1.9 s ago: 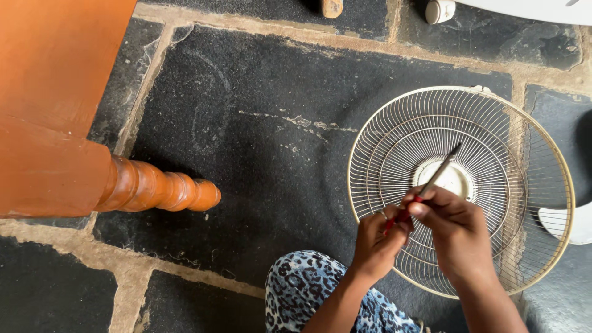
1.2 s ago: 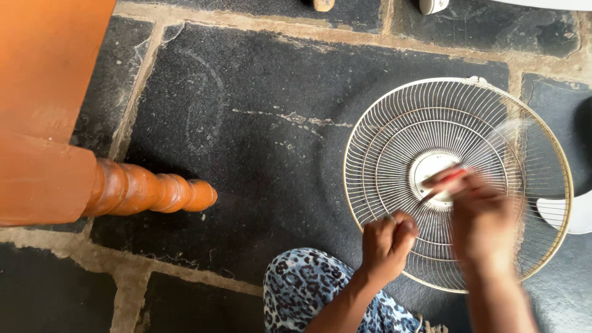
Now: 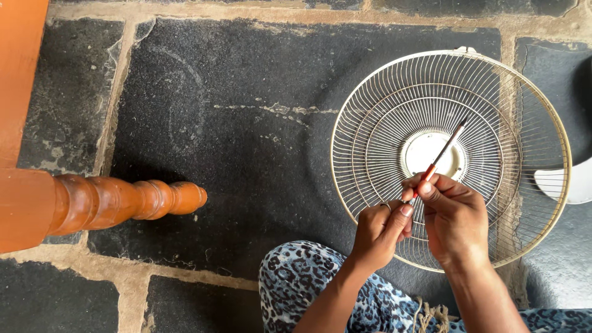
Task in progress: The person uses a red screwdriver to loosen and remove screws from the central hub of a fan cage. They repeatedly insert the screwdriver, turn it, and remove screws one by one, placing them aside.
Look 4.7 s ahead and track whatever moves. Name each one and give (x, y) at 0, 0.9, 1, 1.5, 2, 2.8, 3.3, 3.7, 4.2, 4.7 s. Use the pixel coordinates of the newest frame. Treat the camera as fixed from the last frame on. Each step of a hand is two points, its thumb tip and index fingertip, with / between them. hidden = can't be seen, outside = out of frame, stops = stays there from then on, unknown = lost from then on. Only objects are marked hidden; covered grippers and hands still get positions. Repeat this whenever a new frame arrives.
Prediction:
red screwdriver handle: (392, 225) (379, 201) (380, 202) (380, 204) (383, 213) (378, 211) (393, 212) (390, 209) (393, 214) (399, 232)
metal screwdriver shaft with red sleeve: (426, 178) (459, 153) (459, 161) (451, 185) (438, 182) (409, 175) (422, 171) (420, 174) (432, 180) (450, 183)
left hand: (408, 206)/(411, 228) (395, 204)/(383, 178) (397, 203)/(380, 175) (398, 205)/(382, 179) (408, 212)/(399, 198) (396, 202)/(396, 208) (411, 218)/(411, 207) (406, 205)/(400, 207) (411, 213)/(400, 224) (411, 228)/(418, 225)
right hand: (425, 182)/(413, 183) (449, 163)/(445, 154) (450, 171)/(447, 160) (432, 195)/(434, 181) (424, 192)/(426, 184) (470, 140)/(443, 130) (465, 112)/(444, 137) (470, 114)/(451, 148) (491, 129)/(454, 164) (530, 123)/(487, 168)

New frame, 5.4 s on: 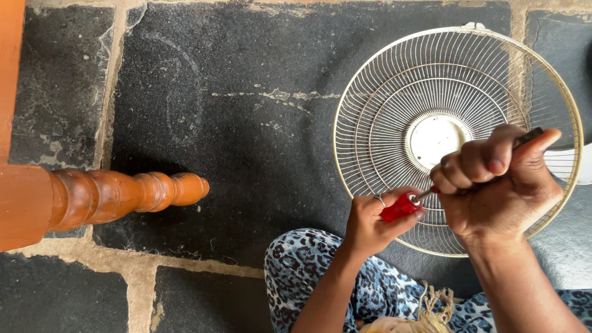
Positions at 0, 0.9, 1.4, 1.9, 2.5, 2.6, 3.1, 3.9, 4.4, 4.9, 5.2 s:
red screwdriver handle: (400, 208) (403, 225) (403, 207) (401, 205) (404, 216) (403, 216) (397, 215) (396, 199) (407, 213) (401, 225) (400, 214)
metal screwdriver shaft with red sleeve: (457, 178) (469, 177) (469, 175) (453, 164) (453, 166) (449, 169) (428, 155) (426, 172) (426, 179) (421, 191) (423, 180)
left hand: (419, 212)/(419, 193) (414, 220)/(434, 221) (425, 212)/(419, 188) (421, 212)/(424, 194) (414, 208)/(432, 210) (410, 204)/(432, 214) (384, 192)/(416, 216) (406, 191)/(414, 197) (412, 191)/(427, 206) (407, 200)/(416, 224) (407, 192)/(415, 215)
right hand: (563, 131)/(500, 180) (581, 114)/(526, 171) (586, 135)/(521, 176) (542, 123)/(483, 134) (521, 110)/(489, 135) (516, 113)/(480, 135) (426, 172)/(405, 158) (460, 145)/(435, 133) (468, 132)/(438, 147) (457, 152)/(432, 178) (456, 142)/(434, 159)

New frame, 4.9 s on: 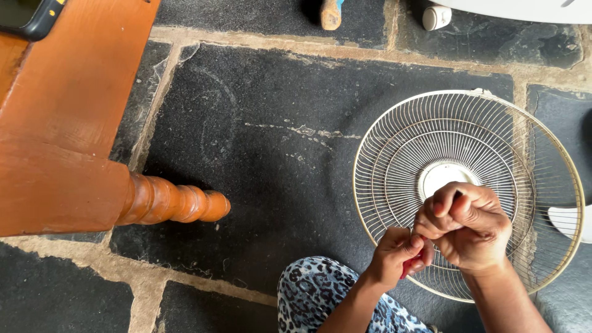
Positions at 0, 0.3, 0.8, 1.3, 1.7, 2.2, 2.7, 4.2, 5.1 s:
red screwdriver handle: (411, 261) (410, 251) (407, 241) (408, 239) (408, 241) (408, 239) (415, 249) (409, 243) (419, 256)
metal screwdriver shaft with red sleeve: (435, 226) (436, 216) (434, 212) (432, 212) (430, 216) (435, 217) (436, 212) (426, 205) (466, 200)
left hand: (418, 236)/(425, 261) (418, 230)/(424, 253) (419, 223)/(423, 245) (419, 224)/(421, 249) (417, 227)/(419, 250) (420, 224)/(421, 241) (423, 225)/(426, 248) (413, 221)/(421, 241) (424, 239)/(442, 262)
right hand: (468, 194)/(444, 215) (466, 186)/(446, 198) (469, 173)/(447, 183) (464, 177)/(435, 184) (460, 183)/(435, 187) (486, 187)/(445, 187) (463, 197)/(441, 183) (444, 193)/(432, 181) (542, 130)/(511, 182)

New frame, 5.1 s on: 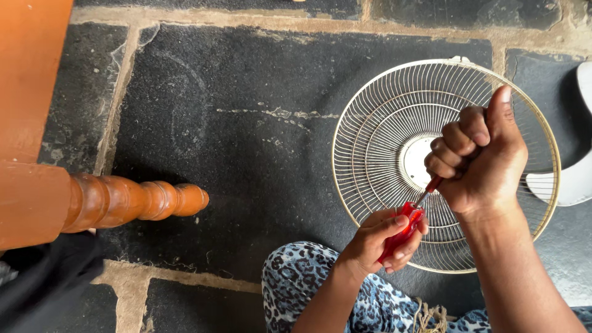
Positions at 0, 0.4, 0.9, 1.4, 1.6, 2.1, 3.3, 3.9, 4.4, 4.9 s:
red screwdriver handle: (400, 232) (400, 224) (408, 238) (409, 231) (412, 230) (434, 244) (456, 220) (496, 192) (507, 185) (516, 179)
metal screwdriver shaft with red sleeve: (443, 173) (439, 191) (441, 217) (447, 205) (448, 204) (422, 201) (416, 201) (428, 189) (432, 190) (441, 195)
left hand: (404, 215)/(422, 236) (414, 226)/(419, 228) (435, 241)/(426, 236) (424, 232)/(422, 220) (430, 228)/(428, 220) (437, 222)/(436, 216) (392, 184)/(393, 182) (384, 186)/(382, 180) (385, 192)/(387, 190) (393, 202)/(397, 199)
right hand: (516, 93)/(487, 150) (520, 117)/(489, 173) (530, 172)/(489, 220) (536, 153)/(491, 202) (541, 163)/(484, 193) (428, 238)/(425, 209) (435, 224)/(438, 206) (485, 201)/(499, 181) (505, 191)/(527, 176) (492, 189)/(499, 166)

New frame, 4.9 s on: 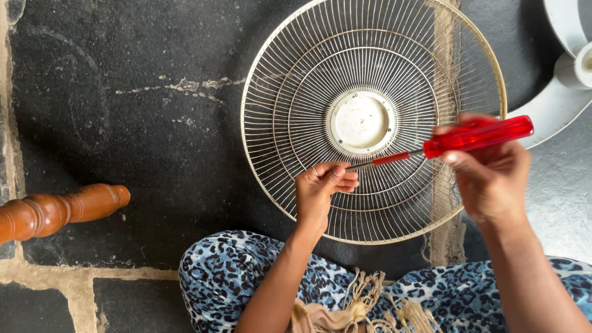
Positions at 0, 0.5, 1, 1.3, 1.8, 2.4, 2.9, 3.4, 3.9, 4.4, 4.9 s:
red screwdriver handle: (479, 136) (488, 129) (535, 116) (502, 118) (490, 117) (478, 114) (470, 128) (463, 109) (459, 112) (454, 114) (449, 116)
metal screwdriver shaft with red sleeve: (390, 158) (401, 161) (449, 126) (430, 120) (424, 122) (419, 120) (414, 124) (413, 118) hidden hidden hidden
left hand: (341, 167)/(346, 163) (354, 175)/(362, 176) (358, 170)/(355, 166) (368, 177)/(358, 162) (369, 177)/(360, 166) (368, 176)/(360, 165) (364, 174)/(357, 164) (364, 150)/(359, 138) (486, 115)/(480, 102) (463, 129)/(474, 118) (458, 129)/(470, 108)
right hand: (447, 151)/(460, 118) (442, 157)/(454, 123) (479, 120)/(501, 105) (447, 124)/(464, 107) (439, 124)/(456, 106) (429, 121)/(443, 108) (418, 128)/(457, 117) (425, 121)/(431, 106) (424, 122)/(434, 120) (442, 110)/(454, 112) (430, 112)/(438, 109)

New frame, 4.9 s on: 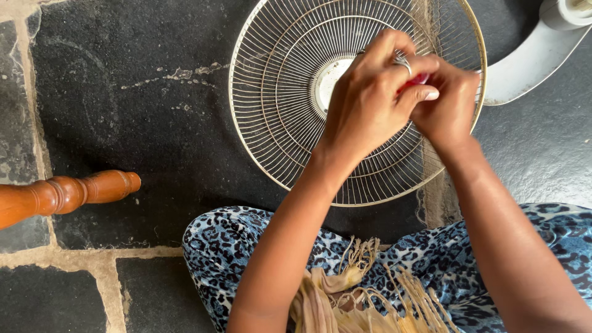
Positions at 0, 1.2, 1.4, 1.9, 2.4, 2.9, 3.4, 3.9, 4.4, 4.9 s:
red screwdriver handle: (417, 79) (428, 76) (429, 77) (434, 59) (444, 56) (439, 59) (432, 66) (425, 66) (417, 65) (409, 65)
left hand: (422, 88)/(428, 65) (425, 80)/(455, 57) (405, 78)/(413, 46) (374, 101)/(369, 93) (374, 98)/(369, 95) (372, 99)/(369, 96) (361, 77)/(359, 67) (445, 67)/(421, 61) (425, 60)/(413, 43) (406, 62)/(418, 48)
right hand: (405, 80)/(410, 75) (408, 83)/(412, 86) (404, 83)/(416, 80) (396, 76)/(408, 65) (402, 69)/(412, 65) (396, 72)/(408, 63) (392, 74)/(406, 72) (388, 83)/(399, 71) (394, 74)/(403, 62) (405, 82)/(408, 69)

